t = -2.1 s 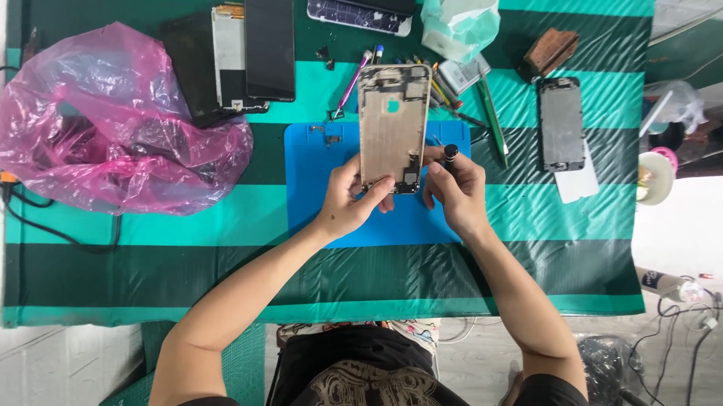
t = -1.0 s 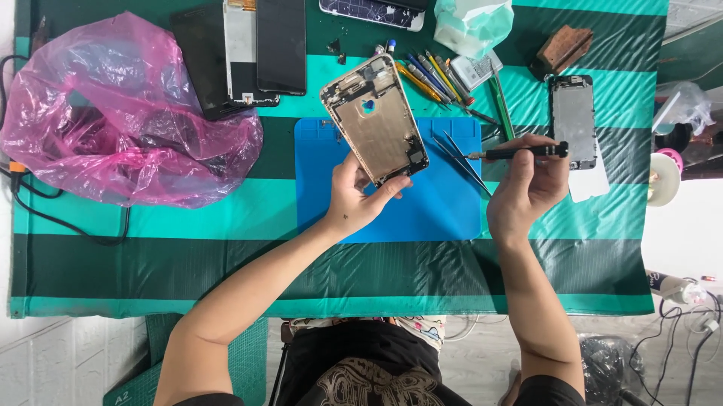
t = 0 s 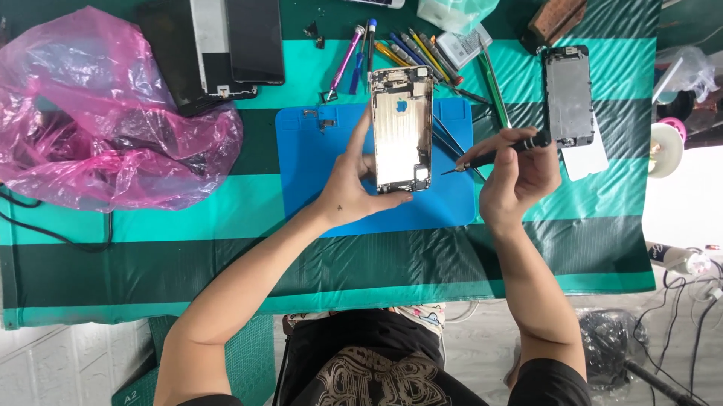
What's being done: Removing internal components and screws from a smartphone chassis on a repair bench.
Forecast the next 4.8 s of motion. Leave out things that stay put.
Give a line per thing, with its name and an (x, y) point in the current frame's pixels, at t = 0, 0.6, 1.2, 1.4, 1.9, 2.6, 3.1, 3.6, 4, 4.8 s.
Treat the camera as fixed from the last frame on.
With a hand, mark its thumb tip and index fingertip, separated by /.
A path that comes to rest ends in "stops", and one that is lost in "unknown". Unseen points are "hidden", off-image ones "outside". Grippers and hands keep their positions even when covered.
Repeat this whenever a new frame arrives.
gold smartphone chassis: (401, 129) (435, 146) (432, 172) (427, 171) (430, 170) (406, 174) (420, 169) stops
black precision screwdriver: (499, 153) (483, 164) (469, 154) (446, 157) (417, 161) (497, 142) (415, 163) (403, 160) (405, 161) (399, 164)
left hand: (411, 198)/(369, 103) (387, 163)/(400, 129) (401, 200)/(405, 135) (393, 197)/(394, 147) (391, 197)/(395, 147) (369, 207)/(364, 148) (380, 202)/(377, 150) (380, 194)/(372, 156) stops
right hand: (508, 149)/(503, 138) (481, 164)/(481, 146) (463, 154)/(466, 136) (437, 159)/(446, 143) (404, 164)/(410, 158) (502, 138)/(507, 131) (417, 163)/(411, 148) (397, 159)/(397, 145) (400, 159)/(401, 144) (378, 169)/(396, 163)

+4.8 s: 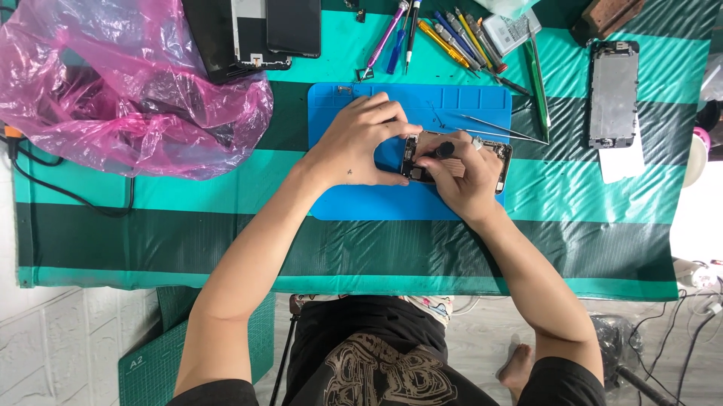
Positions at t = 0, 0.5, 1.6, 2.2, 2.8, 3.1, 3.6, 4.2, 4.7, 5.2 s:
black precision screwdriver: (436, 153) (417, 162) (426, 157) (428, 158) (423, 157) (424, 154) (426, 155) (428, 161) (434, 159) (425, 165)
left hand: (408, 184)/(406, 144) (407, 181)/(406, 144) (392, 166)/(433, 134) (401, 151)/(437, 120) (396, 130)/(426, 125) (397, 132)/(427, 126) (396, 135)/(426, 130) (394, 136)/(425, 131) (395, 132)/(422, 128) (399, 132)/(424, 128)
right hand: (414, 158)/(434, 153) (405, 163)/(417, 161) (416, 168)/(432, 149) (412, 164)/(434, 152) (418, 161)/(428, 141) (414, 163)/(428, 138) (412, 161)/(430, 141) (410, 167)/(434, 145) (418, 154)/(425, 143) (413, 160)/(405, 145)

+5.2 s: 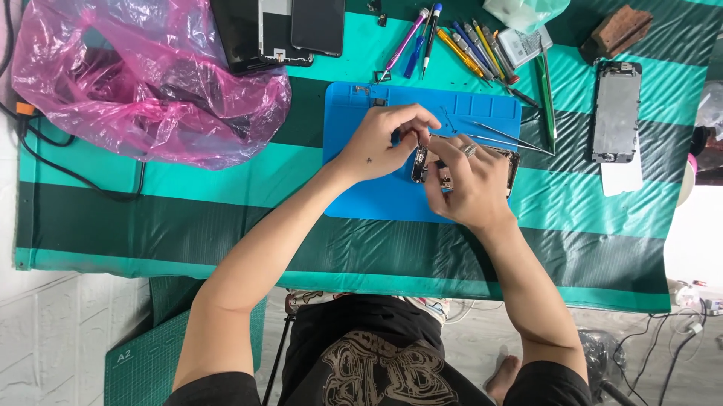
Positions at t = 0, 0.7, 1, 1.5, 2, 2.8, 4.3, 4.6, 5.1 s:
black precision screwdriver: (442, 164) (462, 159) (459, 156) (459, 157) (459, 157) (470, 155) (470, 159) (460, 166) (447, 167)
left hand: (415, 132)/(441, 129) (412, 141)/(435, 159) (413, 144)/(426, 164) (413, 147)/(423, 165) (414, 149)/(427, 166) (418, 165)/(435, 163) (423, 174)/(439, 148) (418, 186)/(427, 162) (420, 182)/(418, 173)
right hand: (429, 159)/(424, 143) (451, 153)/(466, 134) (446, 151)/(461, 129) (445, 150)/(457, 128) (445, 150)/(458, 128) (472, 148)/(491, 127) (462, 150)/(477, 128) (436, 161)/(452, 140) (431, 165)/(443, 145)

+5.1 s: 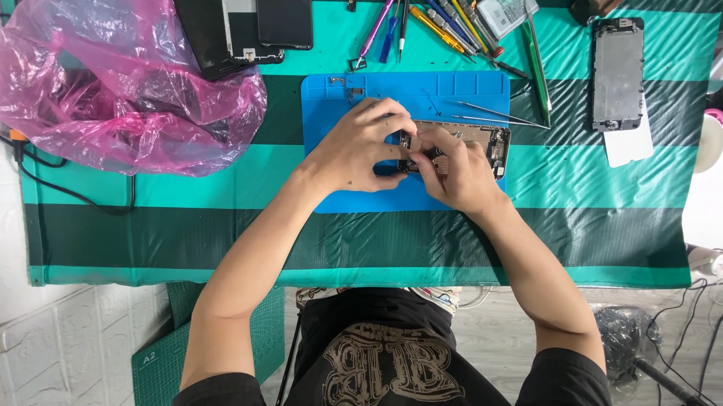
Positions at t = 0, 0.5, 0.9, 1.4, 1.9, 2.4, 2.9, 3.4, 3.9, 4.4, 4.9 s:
right hand: (415, 152)/(424, 130) (390, 166)/(388, 148) (388, 167)/(385, 144) (394, 164)/(384, 142) (390, 159)/(384, 138) (385, 172)/(379, 151) (385, 162)/(374, 142) (394, 160)/(384, 141) (406, 158)/(388, 134) (419, 151)/(413, 122) (418, 144)/(416, 112)

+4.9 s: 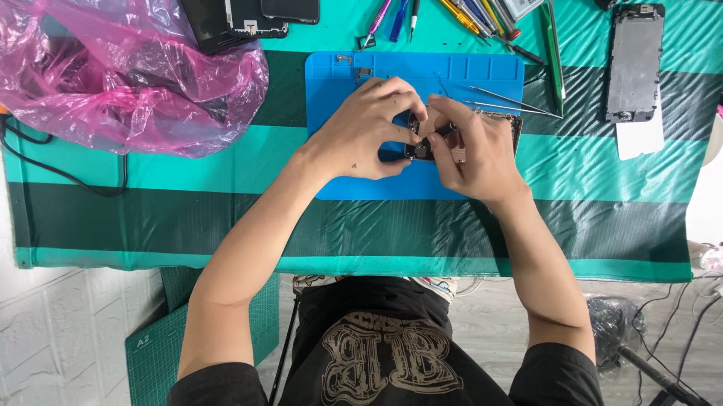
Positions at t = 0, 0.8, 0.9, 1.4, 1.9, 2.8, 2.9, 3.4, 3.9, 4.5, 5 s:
black precision screwdriver: (442, 133) (440, 136) (440, 136) hidden hidden (417, 150) (419, 148) stops
left hand: (410, 160)/(413, 149) (409, 160)/(409, 150) (410, 159)/(410, 151) (401, 153)/(407, 152) (393, 150)/(432, 144) (429, 164)/(431, 150) (427, 157)/(442, 155) (427, 160)/(436, 153) (428, 154)/(430, 151) (426, 167)/(423, 146) (418, 156)/(423, 144)
right hand: (429, 130)/(429, 96) (428, 135)/(428, 102) (427, 135)/(426, 102) (411, 156)/(390, 146) (407, 163)/(391, 121) (428, 153)/(402, 120) (437, 152)/(410, 118) (433, 154)/(405, 118) (439, 152)/(408, 118) (436, 153)/(412, 126) (440, 149)/(414, 120)

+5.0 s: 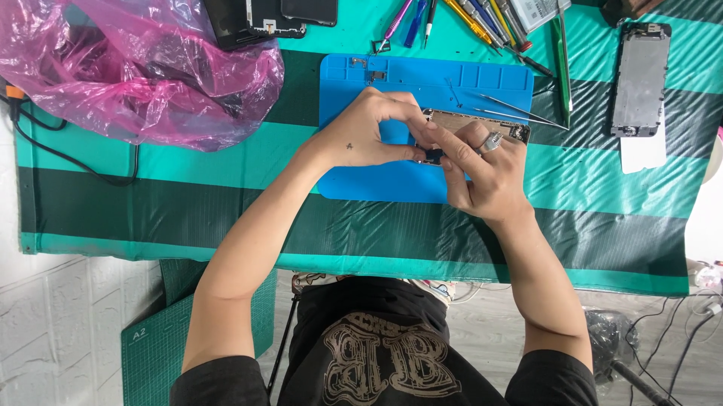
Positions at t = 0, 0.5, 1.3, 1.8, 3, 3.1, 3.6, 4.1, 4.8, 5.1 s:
gold smartphone chassis: (473, 142) (472, 142) (471, 143) (462, 141) (365, 71) (351, 82) (348, 121) (347, 143) (346, 137) (348, 144)
black precision screwdriver: (434, 153) hidden hidden (514, 122) (494, 151) (495, 152) (485, 162) stops
left hand: (428, 159)/(434, 146) (418, 116)/(433, 119) (411, 111)/(432, 115) (405, 164)/(451, 109) (428, 131)/(425, 85) (423, 126)/(415, 69) (423, 140)/(408, 81) (425, 141)/(424, 98) (427, 137)/(428, 100) (427, 134)/(430, 100)
right hand: (450, 152)/(426, 123) (418, 157)/(412, 141) (428, 161)/(406, 150) (541, 113)/(551, 90) (497, 157)/(488, 138) (494, 156)/(490, 140) (469, 155)/(471, 141) stops

